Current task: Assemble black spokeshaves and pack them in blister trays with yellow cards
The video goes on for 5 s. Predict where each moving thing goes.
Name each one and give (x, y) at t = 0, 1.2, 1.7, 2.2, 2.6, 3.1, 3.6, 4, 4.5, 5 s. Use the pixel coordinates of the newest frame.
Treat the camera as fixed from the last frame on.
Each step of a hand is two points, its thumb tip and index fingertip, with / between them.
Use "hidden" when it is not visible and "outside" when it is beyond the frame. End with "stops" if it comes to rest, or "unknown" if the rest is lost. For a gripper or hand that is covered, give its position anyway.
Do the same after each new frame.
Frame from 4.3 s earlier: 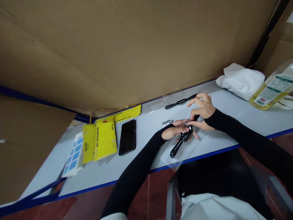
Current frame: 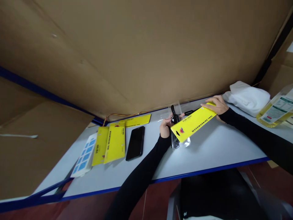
black spokeshave: (175, 120) (167, 121) (164, 120) (165, 121) (165, 121) (168, 121) (176, 120) (176, 121) (177, 122) (168, 118)
clear plastic blister tray: (179, 124) (170, 121) (164, 119) (165, 121) (166, 120) (168, 119) (173, 118) (173, 120) (174, 119) (167, 118)
yellow backing card: (194, 122) hidden (214, 136) (216, 134) (216, 135) (207, 137) (207, 135) (208, 134) (208, 133) (219, 127)
left hand: (174, 118)/(177, 112) (172, 114)/(164, 114) (169, 114)/(164, 113) (169, 114)/(163, 115) (169, 115)/(164, 115) (177, 117)/(171, 116) (180, 120)/(179, 117) (180, 123)/(175, 112) (177, 122)/(175, 111) (163, 116)/(161, 108)

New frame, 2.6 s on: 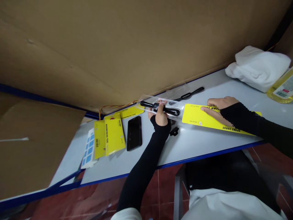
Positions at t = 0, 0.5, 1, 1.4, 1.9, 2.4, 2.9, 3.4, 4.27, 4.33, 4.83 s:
black spokeshave: (160, 108) (163, 108) (170, 106) (171, 108) (172, 108) (163, 105) (180, 107) (179, 105) (176, 109) (177, 110) (180, 109)
clear plastic blister tray: (160, 108) (162, 106) (167, 104) (167, 106) (168, 105) (162, 104) (178, 107) (175, 107) (174, 108) (174, 108) (177, 107)
yellow backing card: (219, 119) (207, 123) (207, 120) (209, 120) (209, 119) (222, 110) (219, 102) stops
left hand: (163, 101)/(158, 102) (172, 102)/(165, 102) (175, 106)/(174, 103) (175, 109)/(168, 97) (172, 108)/(169, 95) (156, 102)/(153, 93) (178, 108)/(177, 97) (176, 102)/(177, 100) (175, 103)/(179, 97) (175, 102)/(178, 98) (177, 106)/(177, 94)
right hand: (201, 108)/(210, 111) (194, 109)/(201, 113) (195, 105)/(202, 112) (198, 105)/(205, 111) (196, 105)/(204, 110) (209, 98)/(214, 104) (183, 113)/(185, 109) (187, 109)/(184, 107) (182, 111)/(180, 111) (184, 108)/(184, 109) (186, 113)/(189, 107)

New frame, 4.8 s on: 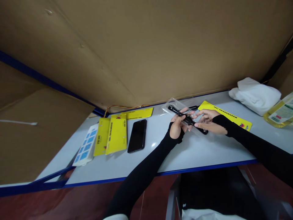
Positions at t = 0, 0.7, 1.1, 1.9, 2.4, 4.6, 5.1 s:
black spokeshave: (188, 119) (171, 113) (169, 112) (181, 117) hidden hidden hidden
clear plastic blister tray: (186, 117) (173, 113) (169, 111) (178, 115) hidden hidden hidden
yellow backing card: (225, 117) (225, 120) (224, 129) (213, 134) (188, 120) (126, 120) (126, 120)
yellow backing card with white pictured side: (133, 114) (133, 114) (133, 114) (133, 114) (133, 114) (140, 113) (149, 94)
left hand: (186, 116)/(187, 105) (170, 108)/(169, 105) (169, 106)/(166, 104) (190, 116)/(182, 108) (189, 115)/(185, 113) (152, 113)/(149, 109) (138, 97)/(133, 87)
right hand: (194, 123)/(196, 118) (214, 111)/(217, 107) (207, 122)/(211, 119) (197, 122)/(200, 115) (197, 119)/(202, 117) (195, 138)/(197, 138) (195, 131)/(197, 123)

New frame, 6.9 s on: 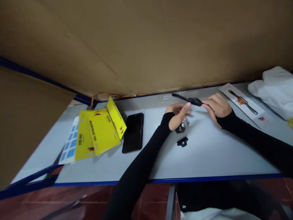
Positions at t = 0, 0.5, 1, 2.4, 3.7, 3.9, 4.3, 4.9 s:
black spokeshave: (194, 101) (164, 99) (178, 104) (183, 106) (191, 111) (195, 119) (193, 124) (197, 117)
silver spokeshave blade: (181, 128) (180, 127) hidden (200, 95) (192, 114) (192, 120) (193, 118) (194, 115)
left hand: (193, 104)/(190, 110) (172, 98)/(169, 92) (184, 102)/(180, 100) (180, 102)/(182, 105) (197, 111)/(194, 110) (199, 116)/(199, 112) (199, 119)/(199, 114) (195, 118)/(193, 122)
right hand: (203, 104)/(199, 106) (179, 131)/(182, 122) (185, 130)/(186, 123) (205, 103)/(200, 99) (196, 115)/(197, 115) (195, 124)/(195, 123) (189, 125)/(194, 124) (193, 117)/(199, 114)

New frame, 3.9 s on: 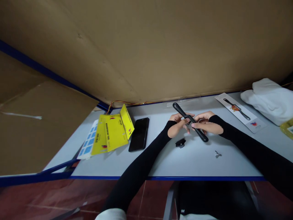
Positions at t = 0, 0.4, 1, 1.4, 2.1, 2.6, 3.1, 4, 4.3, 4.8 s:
black spokeshave: (190, 122) (189, 127) (192, 120) (191, 122) (189, 122) (188, 121) (193, 128) (199, 141) (199, 142) (198, 139)
silver spokeshave blade: (188, 123) (189, 121) (190, 119) (189, 122) (188, 121) (188, 120) (192, 126) (199, 143) (199, 144) hidden
small black blade cap: (180, 143) (180, 143) (180, 143) (180, 143) (180, 143) (186, 136) (199, 124) (200, 139) (200, 140) (198, 138)
left hand: (193, 119)/(194, 117) (194, 122)/(195, 119) (191, 122)/(189, 125) (189, 122)/(188, 125) unknown
right hand: (190, 126)/(192, 126) (186, 127)/(190, 127) (188, 120)/(195, 118) (189, 120)/(193, 120) (185, 130)/(190, 130) (186, 136)/(187, 136) (196, 121)/(194, 121) (193, 137)/(198, 136) (192, 138)/(198, 137) (196, 137)/(196, 135)

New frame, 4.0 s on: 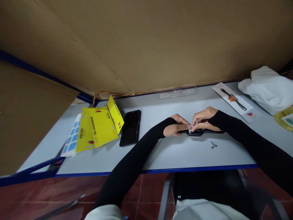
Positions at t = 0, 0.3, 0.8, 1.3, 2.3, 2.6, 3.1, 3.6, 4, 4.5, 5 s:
black spokeshave: (195, 133) (195, 134) (194, 131) (193, 129) (193, 127) (192, 127) (186, 119) (188, 121) (191, 123) (192, 122) (195, 124)
small black blade cap: (196, 131) (196, 132) (194, 130) (192, 127) (192, 126) (192, 126) (186, 118) (188, 120) (191, 122) (191, 121) hidden
small silver thumb screw: (213, 145) (213, 145) (213, 145) (213, 145) (213, 145) (213, 145) (213, 145) (195, 127) (192, 119) (192, 118) (193, 121)
left hand: (196, 129)/(192, 133) (195, 131)/(193, 135) (190, 129)/(190, 134) (189, 129)/(193, 129) (192, 125)/(192, 124) (192, 125)/(191, 125) (186, 118)/(184, 118) (187, 121)/(186, 120) (191, 123)/(191, 123) (193, 122)/(190, 122) (194, 122)/(193, 125)
right hand: (189, 129)/(194, 128) (187, 130)/(194, 129) (191, 129)/(192, 127) (195, 131)/(193, 126) (193, 126)/(190, 124) (193, 126)/(190, 125) (211, 146)/(205, 140) (198, 130)/(196, 130) (193, 119)/(192, 120) (196, 119)/(192, 121) (193, 121)/(193, 120)

